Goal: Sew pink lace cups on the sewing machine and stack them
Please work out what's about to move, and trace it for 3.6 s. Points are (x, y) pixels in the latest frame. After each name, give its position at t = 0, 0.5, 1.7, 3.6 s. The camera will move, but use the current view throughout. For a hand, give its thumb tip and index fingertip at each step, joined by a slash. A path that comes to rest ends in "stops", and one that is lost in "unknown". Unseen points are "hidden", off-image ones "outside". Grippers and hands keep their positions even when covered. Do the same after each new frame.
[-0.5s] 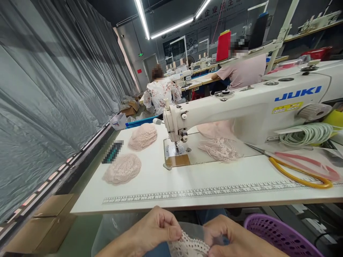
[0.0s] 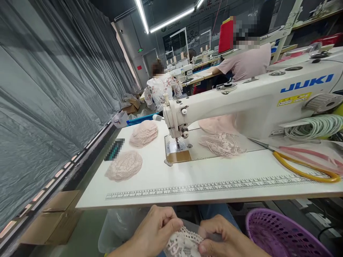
pink lace cup piece with sheer mesh: (185, 243) (190, 256) (176, 249) (183, 154)
left hand: (186, 216)/(171, 232) outside (174, 232)/(165, 243) (183, 160)/(184, 160)
right hand: (193, 249)/outside outside (189, 255)/outside unknown

